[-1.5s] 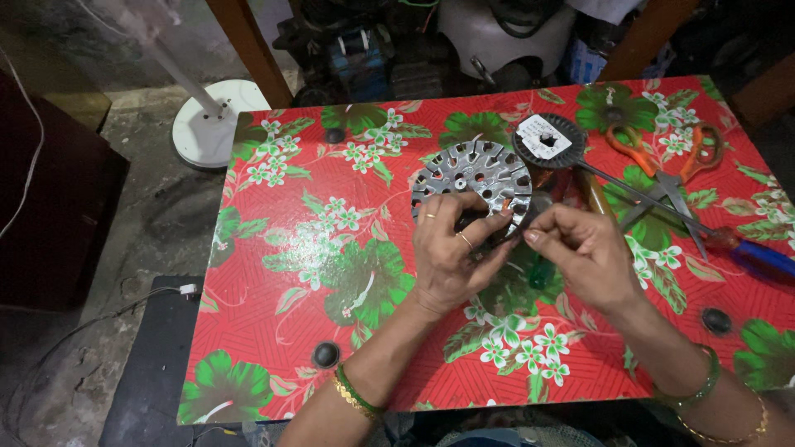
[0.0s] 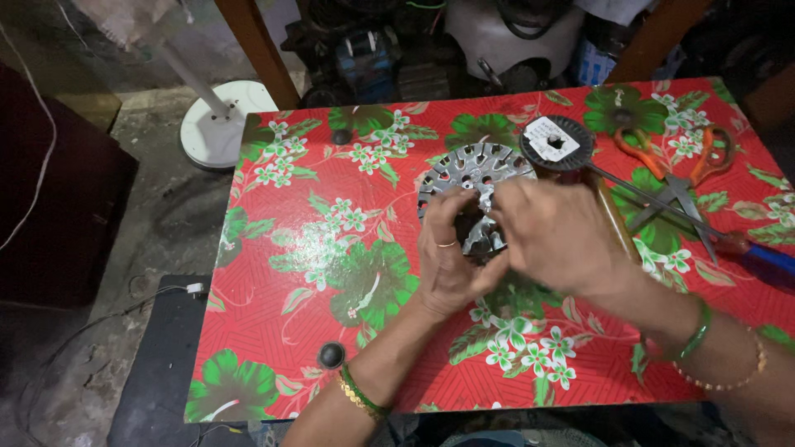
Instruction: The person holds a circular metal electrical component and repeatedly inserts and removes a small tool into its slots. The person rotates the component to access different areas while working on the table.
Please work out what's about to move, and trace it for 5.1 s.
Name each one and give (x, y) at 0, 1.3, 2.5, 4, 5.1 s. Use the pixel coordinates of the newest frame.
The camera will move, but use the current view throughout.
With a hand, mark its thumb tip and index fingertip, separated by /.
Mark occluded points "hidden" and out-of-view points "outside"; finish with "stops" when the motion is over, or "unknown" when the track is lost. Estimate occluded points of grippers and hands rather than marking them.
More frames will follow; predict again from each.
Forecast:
small thin wire-guide tool: hidden (540, 199) hidden (523, 247) hidden
left hand: (512, 247)/(475, 193) (516, 251)/(509, 224) (507, 257)/(451, 203) (513, 247)/(493, 221) (506, 249)/(476, 193)
right hand: (504, 216)/(512, 206) (548, 201)/(556, 197) (502, 238)/(505, 227) (533, 255)/(530, 251) (491, 216)/(502, 211)

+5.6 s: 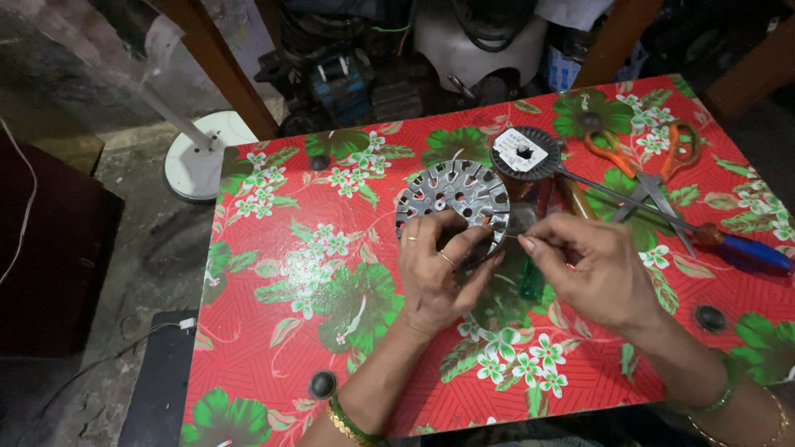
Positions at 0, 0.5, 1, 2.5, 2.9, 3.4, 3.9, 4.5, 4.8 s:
small thin wire-guide tool: (514, 236) (513, 248) (511, 200) (505, 250) (503, 241) (496, 246) (493, 231) (502, 249) (500, 213)
left hand: (496, 258)/(483, 226) (499, 257)/(485, 231) (496, 253)/(464, 217) (496, 256)/(485, 224) (499, 253)/(487, 223) (497, 257)/(482, 226) (495, 259)/(487, 224) (498, 256)/(478, 229) (494, 253)/(472, 218)
right hand: (526, 248)/(527, 243) (523, 257)/(520, 256) (526, 203)/(532, 200) (516, 256)/(515, 249) (515, 247)/(517, 240) (509, 252)/(507, 243) (504, 243)/(504, 232) (515, 256)/(517, 252) (506, 244)/(500, 238)

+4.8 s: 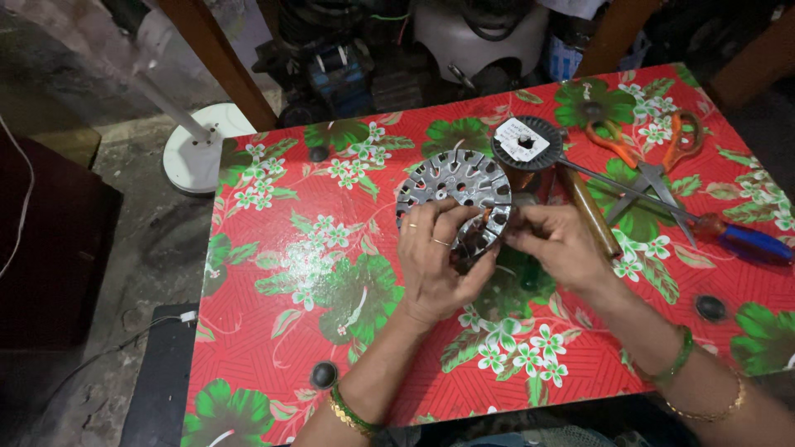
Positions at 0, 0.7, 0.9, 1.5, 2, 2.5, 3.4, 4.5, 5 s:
round slotted metal stator: (453, 204) (456, 203) (454, 204) (457, 202) (451, 201) (443, 209) (431, 209) (437, 209) (454, 202)
small thin wire-guide tool: (501, 205) (510, 197) (485, 209) (491, 238) (505, 232) (492, 232) (481, 217) (493, 203) hidden
left hand: (495, 245)/(473, 210) (497, 247)/(485, 207) (495, 248)/(478, 204) (496, 251)/(495, 209) (495, 245)/(488, 214) (482, 250)/(452, 199) (458, 283)/(383, 162) (471, 254)/(409, 186) (486, 248)/(421, 183)
right hand: (507, 236)/(500, 230) (520, 195)/(533, 192) (497, 209)/(514, 203) (500, 246)/(508, 236) (514, 245)/(518, 236) (503, 276)/(498, 257) (497, 230)/(493, 221) (504, 211)/(510, 201) (464, 129)/(467, 122)

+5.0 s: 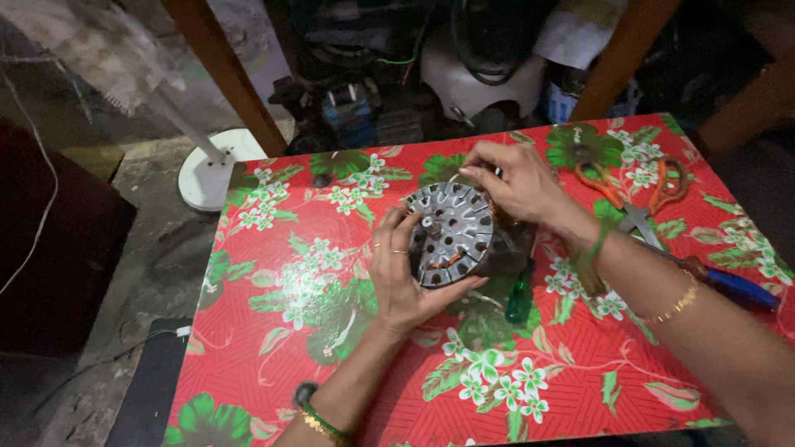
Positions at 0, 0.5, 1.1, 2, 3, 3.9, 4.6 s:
small thin wire-guide tool: hidden hidden hidden hidden hidden (500, 255) (482, 244)
right hand: (461, 164)/(464, 157) (568, 118)/(563, 134) (633, 99)/(657, 78) (524, 278)/(524, 237) (470, 301)/(463, 303) (502, 264)/(505, 270) (494, 256)/(507, 269)

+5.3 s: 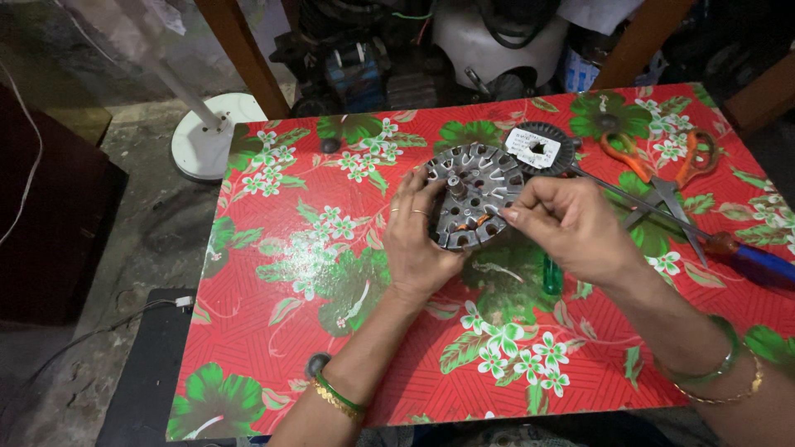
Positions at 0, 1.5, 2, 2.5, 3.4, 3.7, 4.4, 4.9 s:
small thin wire-guide tool: (494, 211) (503, 218) (497, 214) (497, 215) (470, 212) (468, 230) (486, 246) (488, 246)
right hand: (510, 215)/(516, 225) (523, 229)/(528, 230) (513, 223)/(527, 233) (512, 233)/(521, 222) (475, 218)/(491, 211) (472, 245)/(480, 240) (498, 273)/(496, 254) (495, 259)/(502, 253)

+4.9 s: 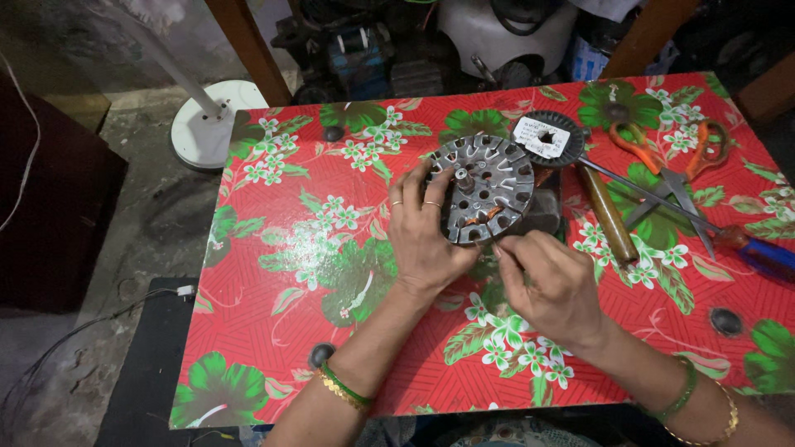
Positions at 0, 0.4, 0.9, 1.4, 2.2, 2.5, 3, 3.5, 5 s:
round slotted metal stator: (481, 189) (482, 189) (483, 190) (481, 191) (480, 191) (482, 191) (479, 192) (479, 191) (463, 194)
small thin wire-guide tool: (492, 237) (497, 244) (526, 212) (498, 214) (487, 226) (507, 231) (505, 237) (519, 227) (524, 196)
left hand: (481, 227)/(447, 167) (486, 246)/(455, 163) (505, 247)/(457, 168) (503, 247)/(458, 169) (505, 234)/(440, 169) (515, 238)/(451, 166) (494, 230)/(451, 166) (506, 244)/(456, 166) (479, 221)/(452, 181)
right hand: (499, 251)/(506, 244) (504, 248)/(499, 241) (541, 217)/(543, 219) (513, 218)/(525, 209) (493, 239)/(498, 229) (518, 253)/(517, 237) (523, 260)/(519, 242) (525, 239)/(513, 225) (535, 203)/(541, 202)

